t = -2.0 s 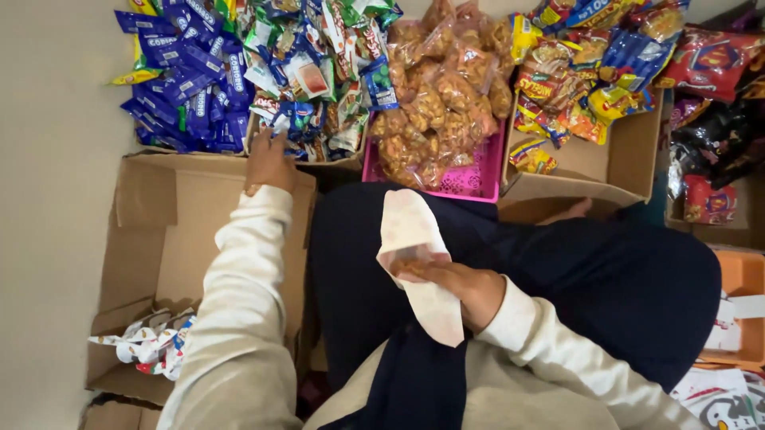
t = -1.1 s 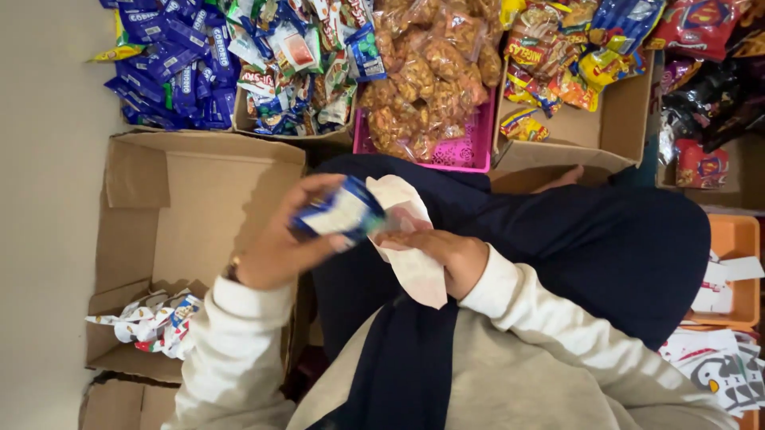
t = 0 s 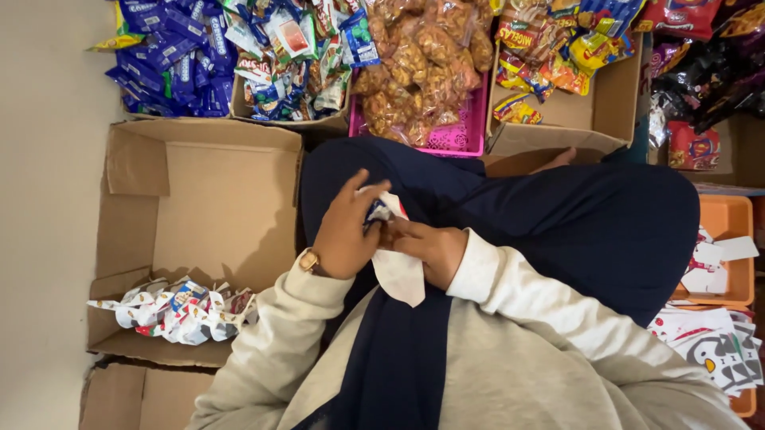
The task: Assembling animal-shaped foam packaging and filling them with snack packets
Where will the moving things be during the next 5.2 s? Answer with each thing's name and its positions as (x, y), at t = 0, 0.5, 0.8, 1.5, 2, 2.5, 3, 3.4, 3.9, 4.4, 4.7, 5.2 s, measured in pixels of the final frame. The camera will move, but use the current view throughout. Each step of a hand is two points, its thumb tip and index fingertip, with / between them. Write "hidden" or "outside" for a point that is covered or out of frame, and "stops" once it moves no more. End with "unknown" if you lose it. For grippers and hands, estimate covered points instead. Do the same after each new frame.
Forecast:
white strawberry-print bunny-ear bag: (394, 248) (399, 250) (401, 250) (396, 252) (400, 257) (399, 257) (405, 263) (405, 262) (402, 262) (400, 264) (395, 251) (380, 197)
blue and white snack packet: (378, 211) (383, 219) (382, 226) (381, 243) (384, 239) (382, 236) (390, 226) hidden hidden hidden (376, 244) (363, 183)
left hand: (376, 228)/(383, 182) (375, 224)/(395, 184) (395, 224)/(397, 192) (379, 219)/(382, 211) (375, 233)/(380, 231) (380, 225)/(390, 222) (397, 230)/(395, 182) (386, 226)/(400, 195) (372, 232)/(394, 210) (372, 231)/(390, 212) (382, 218)/(386, 185) (260, 100)/(248, 91)
right hand: (393, 257)/(390, 253) (400, 259)/(403, 250) (397, 258)/(402, 249) (400, 251)/(402, 253) (395, 254)/(403, 256) (399, 259)/(400, 257) (402, 256)/(406, 257) (403, 257)/(406, 260) (402, 254)/(409, 255) (398, 260)/(395, 251) (398, 257)/(392, 246) (394, 198)/(382, 189)

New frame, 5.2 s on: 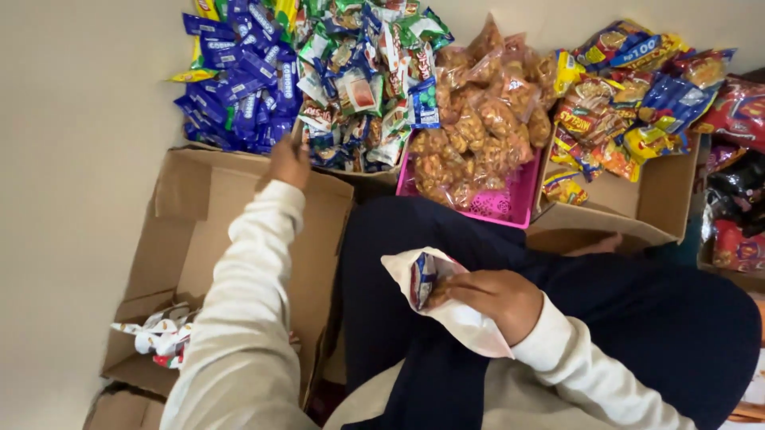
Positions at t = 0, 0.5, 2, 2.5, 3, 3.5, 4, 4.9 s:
white strawberry-print bunny-ear bag: (440, 296) (434, 287) (444, 364) (443, 356) (425, 342) (428, 353) (428, 350) (435, 360)
dark blue cookie packet: (280, 129) (277, 134) (437, 372) (443, 364) (439, 363) (434, 359) (434, 363) (445, 365)
left hand: (308, 149)/(296, 137) (289, 149)/(277, 130) (413, 333)/(427, 339) (407, 335)/(430, 295) (382, 306)/(390, 294) (382, 326)/(393, 297) (374, 357)/(383, 309) (418, 367)/(406, 335)
right hand: (456, 301)/(443, 288) (445, 296)/(433, 279) (448, 365)/(438, 364) (457, 350)/(440, 345) (451, 354)/(435, 348) (447, 359)/(439, 353) (449, 359)/(442, 355) (451, 382)/(444, 359)

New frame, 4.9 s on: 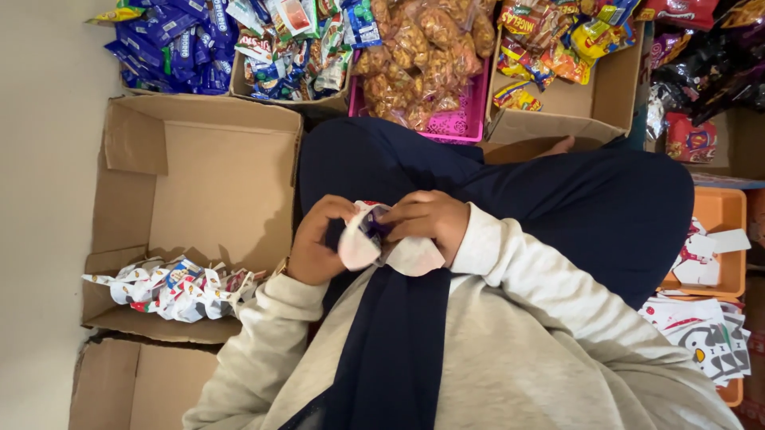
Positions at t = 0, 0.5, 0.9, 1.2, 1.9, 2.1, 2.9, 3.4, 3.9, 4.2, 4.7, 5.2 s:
white strawberry-print bunny-ear bag: (382, 241) (383, 239) (382, 237) (382, 238) (381, 215) (391, 219) (405, 231) (406, 232) (402, 229) (402, 225) (414, 223) (416, 216)
dark blue cookie packet: (375, 221) (379, 226) (372, 226) (378, 230) (379, 195) (387, 204) hidden hidden hidden hidden hidden hidden
left hand: (368, 250)/(354, 223) (350, 266)/(355, 222) (325, 247)/(335, 221) (353, 265)/(349, 185) (389, 227)/(372, 194) (407, 234)/(391, 201) (409, 227)/(399, 208) (378, 199)/(394, 197) (375, 187)/(380, 195) (367, 181)/(387, 176) (374, 189)/(387, 184) (378, 189)/(381, 168)
right hand: (398, 257)/(391, 240) (402, 256)/(397, 246) (407, 254)/(397, 244) (409, 261)/(401, 252) (408, 219)/(408, 168) (405, 221)/(409, 166) (429, 190)/(425, 186) (419, 200)/(428, 182) (432, 180)/(435, 172) (440, 172)/(437, 168) (448, 172)/(461, 152) (430, 189)/(441, 150)

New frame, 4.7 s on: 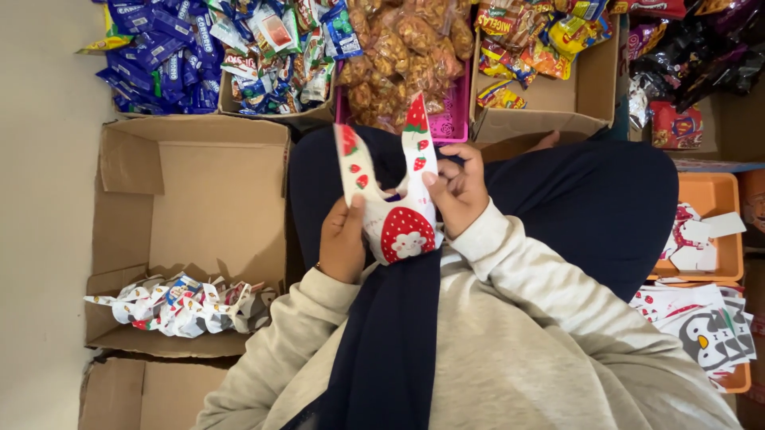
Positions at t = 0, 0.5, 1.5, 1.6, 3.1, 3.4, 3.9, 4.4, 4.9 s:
white strawberry-print bunny-ear bag: (399, 227) (400, 220) (408, 219) (412, 220) (424, 229) (428, 228) (436, 229) (444, 228) (450, 229)
small red and white paper tag: hidden hidden hidden hidden (666, 207) (667, 209) (672, 204) (717, 196) (649, 154)
left hand: (357, 196)/(371, 190) (361, 196)/(363, 175) (359, 193)/(371, 179) (373, 195)/(379, 184) (396, 209)/(404, 206) (400, 208)/(408, 204) (405, 208)/(416, 203) (414, 207)/(424, 199) (422, 206)/(434, 205)
right hand: (429, 175)/(440, 155) (412, 192)/(419, 154) (415, 187)/(429, 153) (417, 184)/(436, 146) (638, 221)/(646, 206) (670, 213)/(673, 208) (664, 218)/(668, 209) outside (666, 188)/(711, 132)

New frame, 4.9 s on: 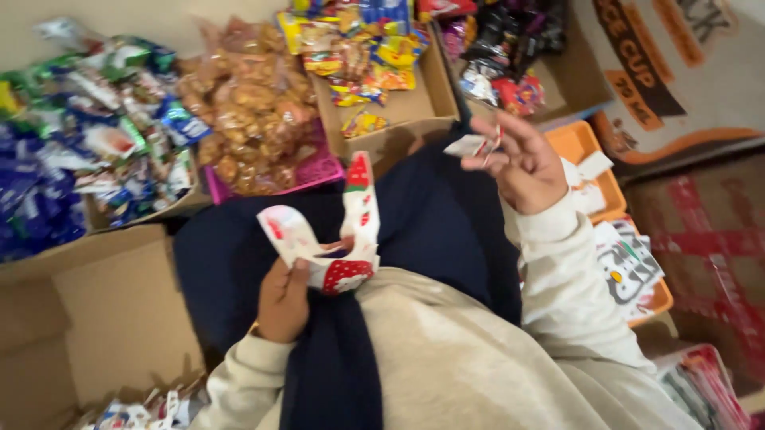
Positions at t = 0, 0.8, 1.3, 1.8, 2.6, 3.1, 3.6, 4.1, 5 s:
white strawberry-print bunny-ear bag: (338, 270) (335, 285) (336, 285) (333, 284) (313, 275) (329, 287) (328, 287) (319, 277) (320, 275)
small red and white paper tag: (473, 147) (386, 196) (379, 240) (360, 255) (336, 254) (360, 276) (362, 277) (357, 276) (355, 270)
left hand: (302, 260)/(317, 253) (314, 285)/(330, 273) (315, 284)/(330, 280) (300, 282)/(319, 289) (250, 272)/(279, 252) (279, 269)/(308, 257) (277, 260)/(302, 260) (281, 276)/(227, 235) (301, 261)/(281, 232)
right hand: (496, 171)/(503, 117) (394, 233)/(387, 199) (388, 250)/(371, 210) (365, 266)/(362, 252) (368, 309)/(357, 276) (336, 264)/(319, 228) (331, 265)/(320, 216) (334, 256)/(337, 187) (340, 242)/(338, 198)

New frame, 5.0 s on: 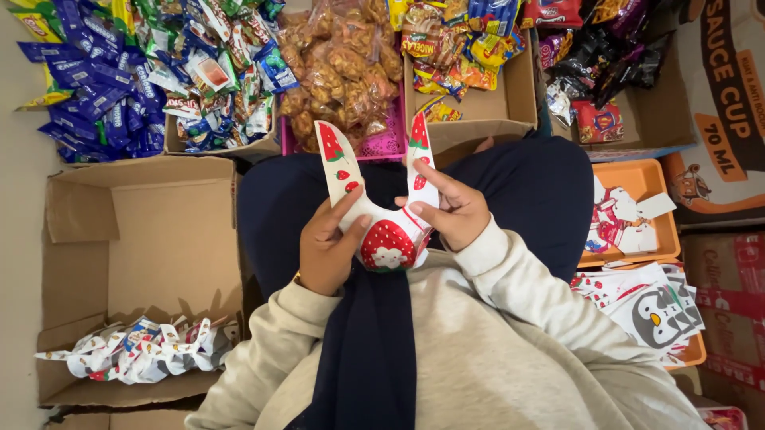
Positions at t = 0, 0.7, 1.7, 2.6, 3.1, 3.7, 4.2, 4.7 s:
white strawberry-print bunny-ear bag: (386, 239) (393, 234) (392, 242) (391, 241) (383, 239) (405, 244) (402, 247) (379, 240)
small red and white paper tag: (421, 242) (419, 252) (423, 253) hidden hidden hidden hidden (415, 224)
left hand: (371, 220)/(360, 188) (371, 237)/(391, 230) (366, 215)/(357, 213) (374, 221)/(382, 207) (354, 206)/(359, 201) (407, 256)/(406, 206) (401, 242)/(405, 238) (368, 213)/(385, 203)
right hand: (410, 212)/(419, 169) (399, 234)/(399, 203) (410, 234)/(394, 240) (416, 236)/(391, 232) (413, 252)/(394, 249) (410, 233)/(411, 207) (404, 234)/(397, 169) (398, 244)/(396, 200)

